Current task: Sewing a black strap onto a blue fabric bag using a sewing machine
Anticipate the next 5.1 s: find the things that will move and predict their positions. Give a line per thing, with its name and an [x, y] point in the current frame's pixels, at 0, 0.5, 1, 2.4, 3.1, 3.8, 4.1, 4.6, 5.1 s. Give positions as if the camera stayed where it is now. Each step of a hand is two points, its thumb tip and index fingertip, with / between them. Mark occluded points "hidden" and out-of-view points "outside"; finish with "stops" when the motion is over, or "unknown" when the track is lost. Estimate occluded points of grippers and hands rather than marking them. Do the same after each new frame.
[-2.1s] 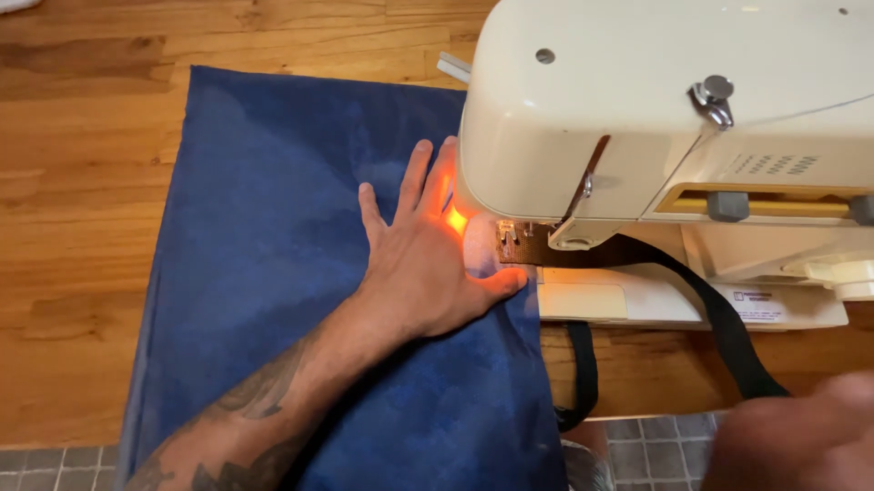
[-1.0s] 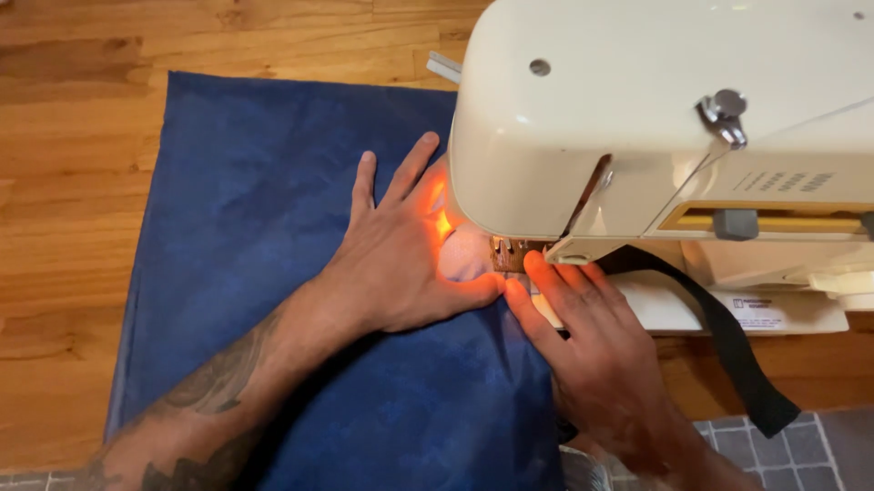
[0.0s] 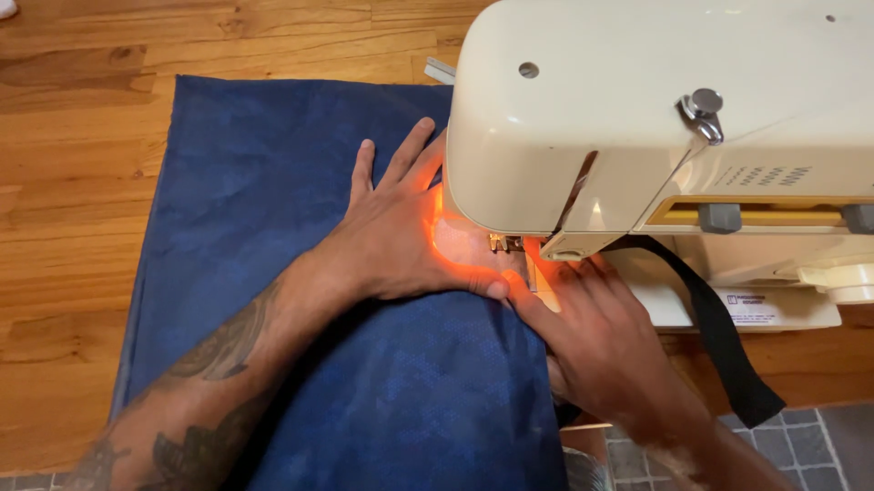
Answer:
blue fabric bag: [339, 293] [335, 298] [338, 305] [354, 326] [347, 325] [339, 326] [337, 324] [333, 324] [313, 318]
black strap: [680, 269] [677, 267] [673, 262] [668, 256] [667, 257] [666, 265] [672, 278] [667, 271] [663, 257]
left hand: [510, 298]/[493, 153] [503, 298]/[490, 149] [500, 300]/[487, 147] [413, 2]/[577, 114] [450, 183]/[484, 136] [485, 261]/[484, 200] [480, 265]/[491, 199] [507, 270]/[492, 167] [459, 259]/[464, 158]
right hand: [534, 317]/[502, 279] [511, 323]/[500, 264] [532, 325]/[503, 265] [515, 339]/[509, 275] [515, 336]/[507, 275] [515, 341]/[503, 280] [512, 334]/[508, 266] [513, 322]/[512, 248] [509, 368]/[521, 240]

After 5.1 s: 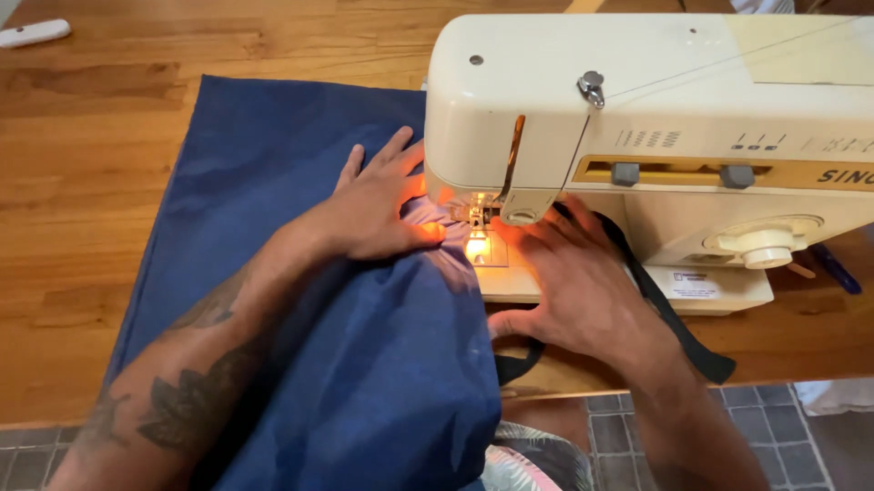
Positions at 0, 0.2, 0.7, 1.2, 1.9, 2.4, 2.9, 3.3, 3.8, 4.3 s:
blue fabric bag: [314, 286] [272, 289] [259, 288] [259, 283] [245, 264] [257, 281] [257, 285] [248, 291] stops
black strap: [621, 245] [622, 238] [622, 234] [571, 244] stops
blue thread snips: [833, 267] [833, 267] [833, 267] [833, 267] hidden hidden hidden [413, 259] [406, 246] [415, 255]
left hand: [442, 239]/[448, 156] [415, 220]/[419, 172] [441, 224]/[446, 213] [416, 204]/[424, 195] [427, 271]/[415, 211] [382, 248]/[423, 205] [408, 244]/[410, 205] [392, 219]/[407, 197] [395, 231]/[409, 221] [397, 221]/[398, 227]
right hand: [484, 336]/[496, 226] [482, 327]/[489, 219] [475, 277]/[493, 180] [835, 297]/[849, 269] [824, 276]/[809, 251] [787, 265]/[798, 257] unknown

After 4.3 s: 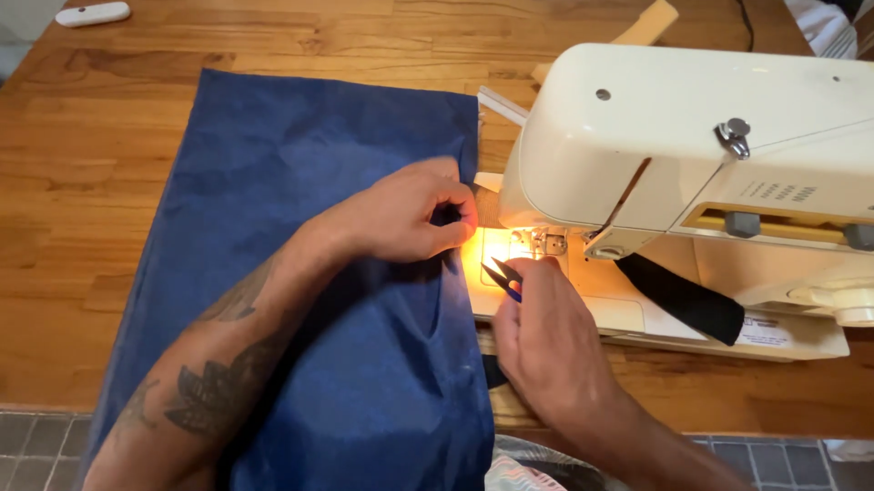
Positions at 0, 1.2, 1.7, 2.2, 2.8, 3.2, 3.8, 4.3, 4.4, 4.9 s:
blue fabric bag: [307, 286] [303, 282] [308, 279] [306, 278] [312, 283] [301, 281] [306, 279] [268, 297] [241, 301] [215, 306]
black strap: [642, 273] [655, 281] [657, 281] [653, 279] [652, 278] [649, 280] [652, 280] [483, 211] [469, 203] [463, 173]
blue thread snips: [507, 280] [512, 279] [512, 273] [516, 305] [516, 288] [499, 271] [559, 326] [634, 268] [631, 261] [629, 255]
left hand: [461, 233]/[460, 239] [498, 225]/[505, 234] [511, 222]/[514, 225] [502, 235]/[476, 236] [493, 209]/[500, 231] [496, 206]/[501, 218] [483, 211]/[500, 188] [390, 298]/[382, 213] [368, 293]/[362, 212] [369, 212]/[361, 176]
right hand: [507, 302]/[507, 264] [490, 267]/[519, 286] [488, 260]/[517, 280] [493, 297]/[519, 292] [493, 277]/[526, 293] [473, 257]/[506, 271] [538, 312]/[548, 287] [625, 275]/[634, 251] [624, 268]/[637, 246] [615, 256]/[630, 245]

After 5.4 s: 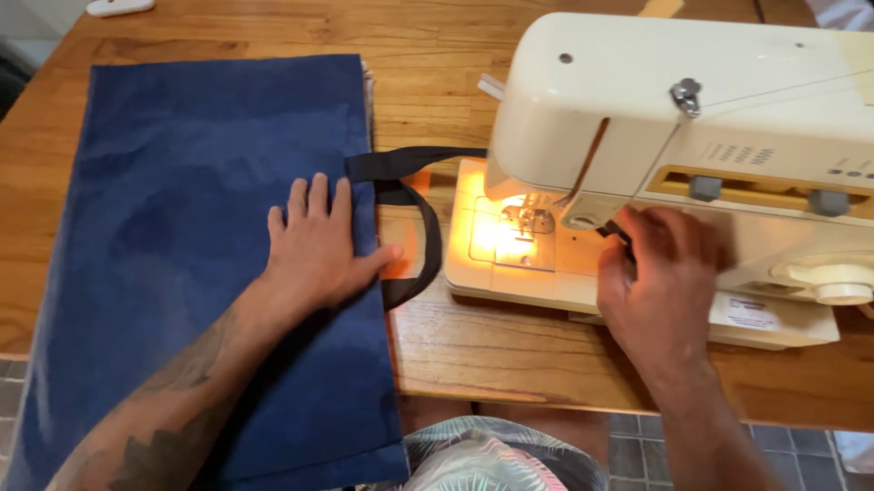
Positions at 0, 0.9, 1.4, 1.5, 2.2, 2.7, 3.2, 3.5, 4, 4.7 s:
blue fabric bag: [218, 266] [157, 315] [157, 315] [157, 315] [157, 315] [157, 315] [157, 315] [157, 315] [173, 315] [182, 329]
black strap: [457, 153] [459, 165] [313, 281] [293, 283] [395, 221] [380, 261] [376, 254] [385, 250] [385, 252] [388, 260]
left hand: [399, 248]/[342, 180] [386, 221]/[389, 174] [315, 191]/[337, 193] [327, 193]/[345, 195] [306, 314]/[304, 304] [299, 339]/[288, 374] [302, 341]/[300, 366] [285, 304]/[290, 295] [317, 344]/[342, 310] [319, 362]/[346, 322]
right hand: [616, 241]/[617, 215] [419, 364]/[415, 340] [422, 320]/[432, 291] [372, 334]/[387, 289] [353, 252]/[358, 257] [365, 340]/[384, 340] [316, 347]/[337, 340] [333, 350]/[349, 347] [336, 356]/[353, 341] [352, 362]/[383, 319]

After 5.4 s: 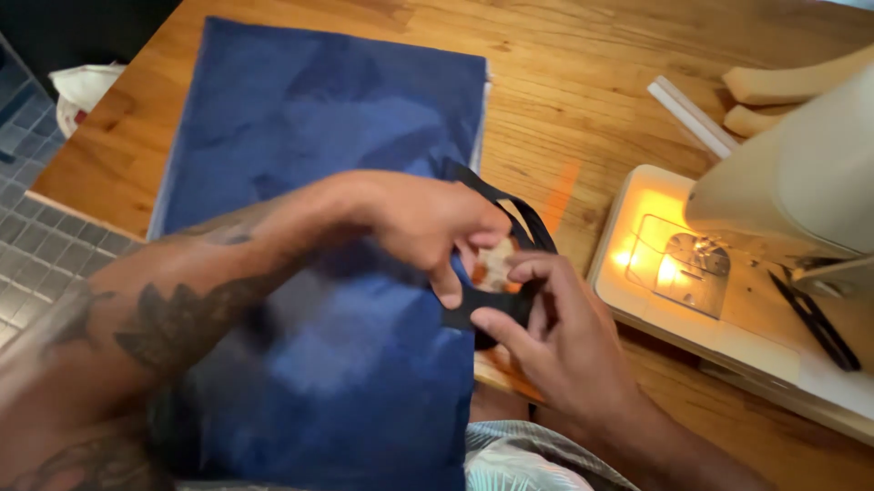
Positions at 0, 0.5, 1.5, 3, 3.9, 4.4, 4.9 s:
blue fabric bag: [321, 245] [422, 264] [412, 236] [437, 196] [424, 221] [416, 249] [406, 264]
black strap: [538, 232] [615, 224] [585, 233] [567, 280] [593, 318] [580, 249] [584, 259]
left hand: [447, 310]/[466, 254] [544, 281]/[557, 203] [537, 301]/[554, 263] [540, 312]/[653, 183] [651, 271]/[686, 208] [549, 291]/[556, 282] [535, 318]/[536, 306]
right hand: [478, 320]/[514, 287] [583, 309]/[570, 289] [610, 317]/[685, 270] [557, 317]/[677, 222] [596, 365]/[630, 329] [579, 344]/[563, 345] [550, 347]/[561, 352]

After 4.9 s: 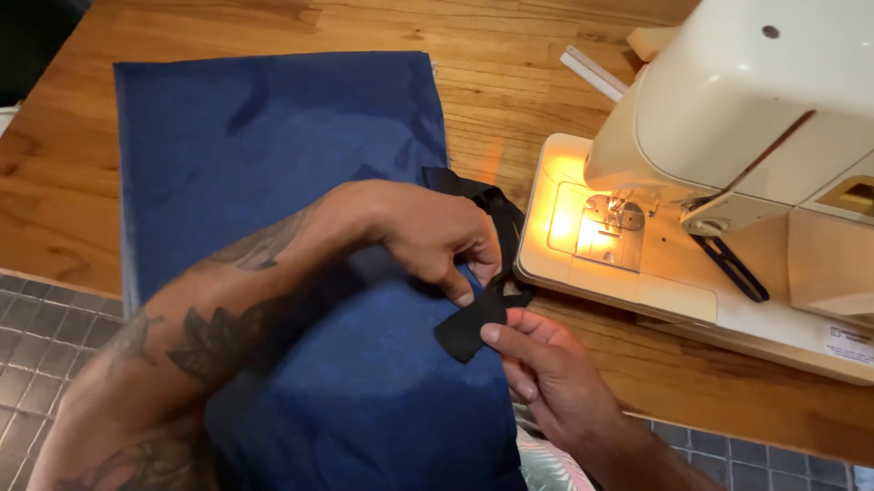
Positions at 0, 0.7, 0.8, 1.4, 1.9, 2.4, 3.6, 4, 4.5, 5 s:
blue fabric bag: [303, 273] [294, 271] [293, 267] [291, 261] [294, 263] [298, 260] [370, 258] [389, 244] [440, 239] [442, 239]
black strap: [507, 239] [509, 222] [511, 224] [510, 222] [508, 217] [550, 169] [567, 136] [567, 107] [580, 215] [583, 210]
left hand: [463, 304]/[462, 293] [464, 275]/[487, 287] [463, 273]/[482, 279] [450, 318]/[475, 262] [454, 320]/[475, 255] [449, 294]/[448, 221] [497, 258]/[556, 227] [524, 233]/[548, 204] [572, 223]/[586, 190] [565, 227]/[580, 186]
right hand: [485, 330]/[497, 333] [514, 323]/[523, 318] [501, 326]/[510, 327] [488, 330]/[487, 318] [478, 327]/[473, 319] [467, 293]/[467, 259] [657, 270]/[646, 260] [675, 254]/[689, 278] [686, 234]/[694, 242] [680, 246]/[684, 249]

